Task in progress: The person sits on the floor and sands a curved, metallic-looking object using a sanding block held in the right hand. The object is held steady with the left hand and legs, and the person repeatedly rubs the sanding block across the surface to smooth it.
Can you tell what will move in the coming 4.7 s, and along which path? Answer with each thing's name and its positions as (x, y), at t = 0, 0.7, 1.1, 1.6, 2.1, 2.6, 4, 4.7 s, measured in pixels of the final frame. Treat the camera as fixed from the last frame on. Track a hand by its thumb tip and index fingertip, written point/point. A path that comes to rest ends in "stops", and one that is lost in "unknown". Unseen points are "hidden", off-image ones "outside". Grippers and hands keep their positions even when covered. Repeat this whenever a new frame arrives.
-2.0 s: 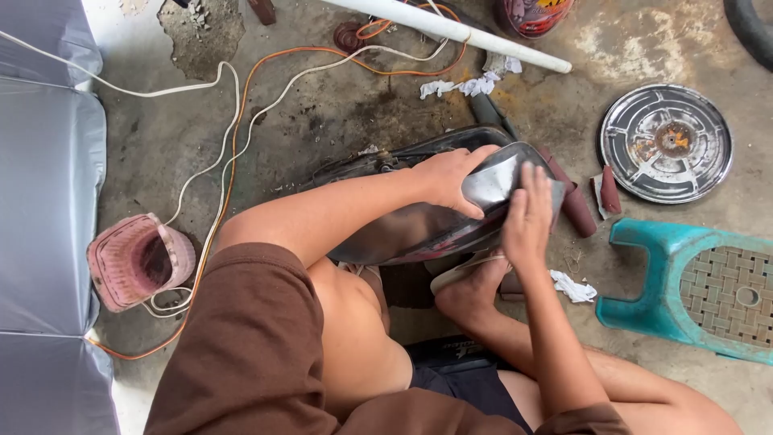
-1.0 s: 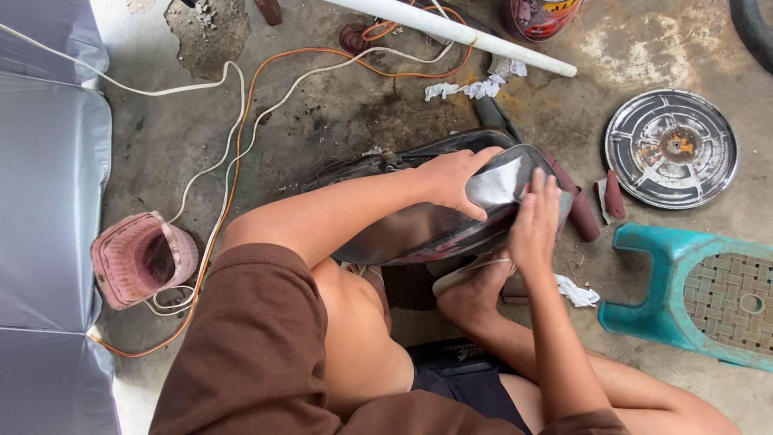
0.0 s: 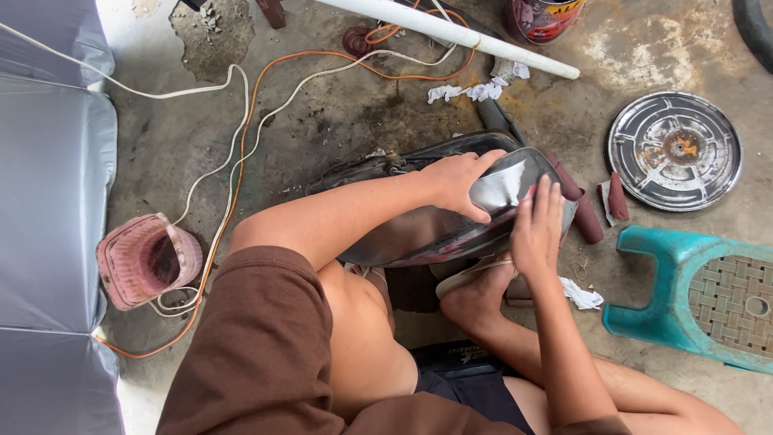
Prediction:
right hand: (526, 205)/(543, 178) (497, 206)/(535, 180) (503, 200)/(538, 175) (515, 199)/(543, 178) (531, 192)/(546, 172) (510, 203)/(535, 178) (535, 192)/(550, 172) (526, 195)/(548, 176)

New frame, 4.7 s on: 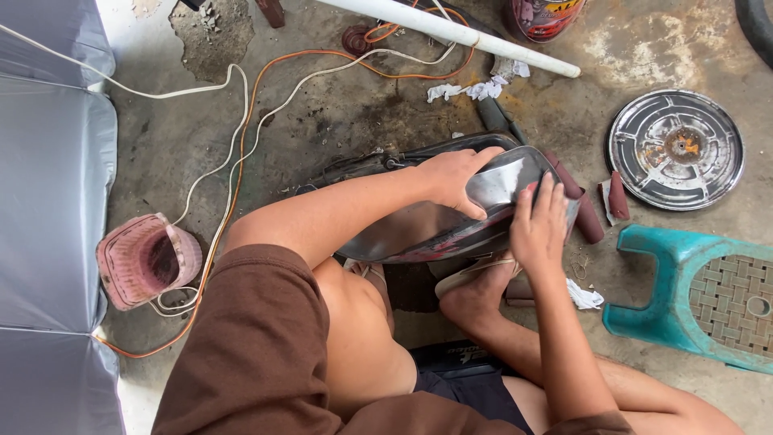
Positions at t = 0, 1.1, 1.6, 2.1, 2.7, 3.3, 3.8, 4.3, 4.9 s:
grey sandpaper piece: (559, 209) (554, 202) (559, 199) (559, 191) (553, 188) (550, 188) (556, 194) (552, 187) (543, 190)
right hand: (525, 194)/(548, 175) (521, 194)/(538, 169) (529, 197)/(539, 167) (533, 193)/(538, 162) (528, 192)/(531, 161) (519, 196)/(524, 165) (527, 194)/(534, 163) (524, 194)/(528, 163) (516, 200)/(518, 169)

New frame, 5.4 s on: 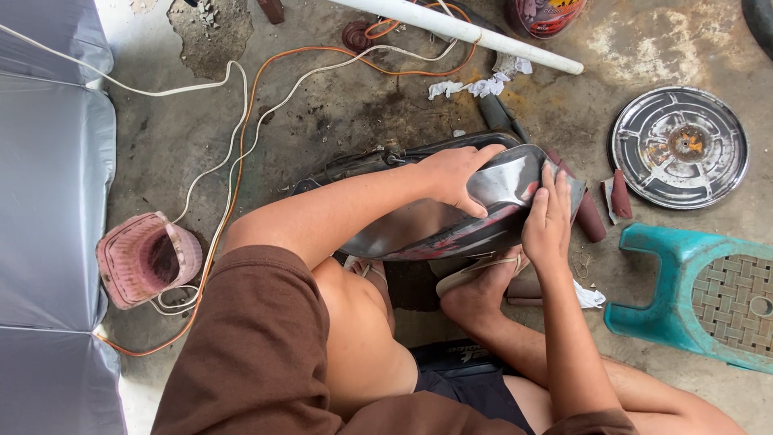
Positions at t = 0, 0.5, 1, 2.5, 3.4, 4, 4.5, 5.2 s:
grey sandpaper piece: (565, 191) (548, 191) (565, 193) (566, 192) (555, 193) (554, 198) (552, 187) (552, 195)
left hand: (486, 217)/(501, 147) (487, 216)/(500, 146) (485, 216)/(498, 146) (485, 214)/(500, 145) (484, 207)/(495, 139) (483, 224)/(491, 140) (467, 226)/(479, 141) (468, 225)/(492, 143)
right hand: (541, 193)/(545, 166) (516, 202)/(522, 169) (540, 195)/(544, 167) (541, 194)/(546, 166) (524, 203)/(529, 171) (490, 215)/(535, 175) (501, 201)/(535, 167) (513, 211)/(530, 174)

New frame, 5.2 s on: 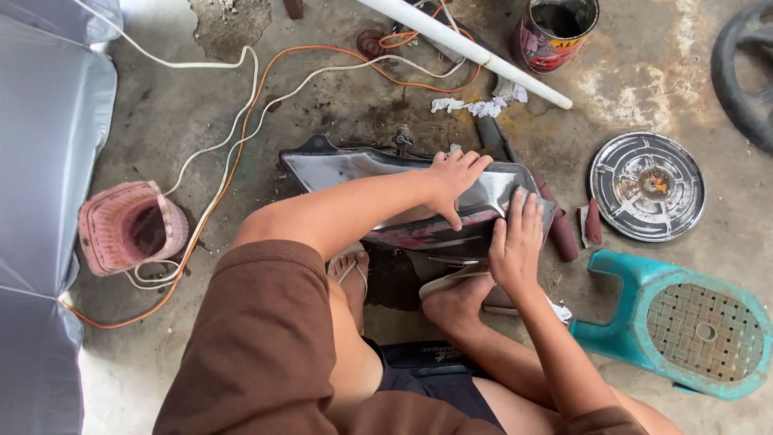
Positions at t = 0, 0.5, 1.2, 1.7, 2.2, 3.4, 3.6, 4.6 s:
left hand: (455, 230)/(488, 158) (448, 234)/(493, 164) (449, 235)/(485, 174) (448, 237)/(493, 174) (459, 239)/(506, 178) (455, 234)/(503, 171) stops
right hand: (498, 222)/(518, 191) (524, 217)/(531, 191) (504, 225)/(507, 195) (520, 227)/(526, 199) (518, 230)/(518, 199) (517, 225)/(521, 196) (531, 220)/(532, 193) (532, 221)/(532, 195)

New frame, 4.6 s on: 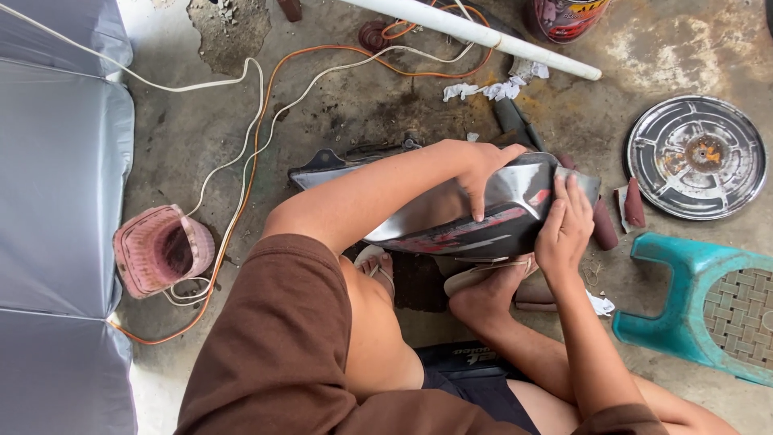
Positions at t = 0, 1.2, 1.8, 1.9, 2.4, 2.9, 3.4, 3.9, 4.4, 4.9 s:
grey sandpaper piece: (577, 191) (552, 206) (559, 200) (544, 202) (566, 196) (551, 200) (563, 199) (556, 196) (552, 202) (569, 194)
right hand: (559, 202)/(556, 173) (490, 229)/(530, 192) (500, 219)/(541, 181) (482, 232)/(518, 188) (514, 211)/(549, 175) (485, 225)/(528, 183) (506, 213)/(545, 177) (501, 214)/(537, 176) (493, 225)/(533, 184) (522, 205)/(554, 173)

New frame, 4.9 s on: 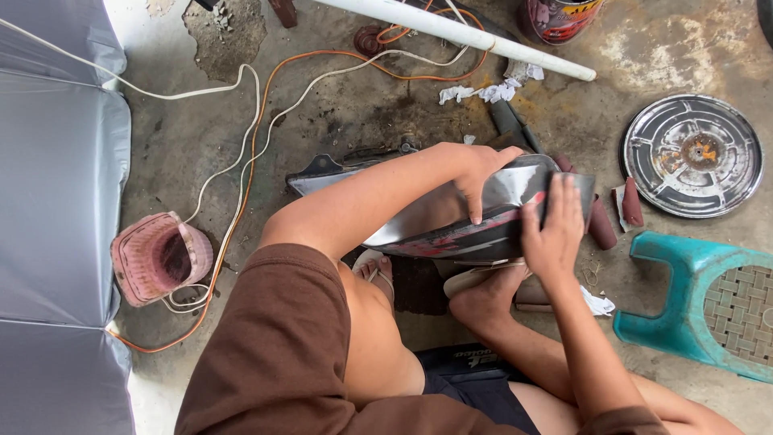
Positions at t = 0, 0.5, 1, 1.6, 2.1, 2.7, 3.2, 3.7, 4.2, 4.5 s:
grey sandpaper piece: (572, 196) (558, 202) (572, 193) (566, 192) (548, 194) (560, 192) (551, 186) (554, 187) (562, 182) (563, 182)
right hand: (524, 207)/(556, 174) (493, 226)/(538, 185) (529, 205)/(555, 174) (517, 209)/(553, 176) (487, 227)/(531, 188) (506, 216)/(545, 182) (509, 213)/(543, 181) (498, 220)/(539, 185) (525, 206)/(553, 179) (524, 205)/(555, 181)

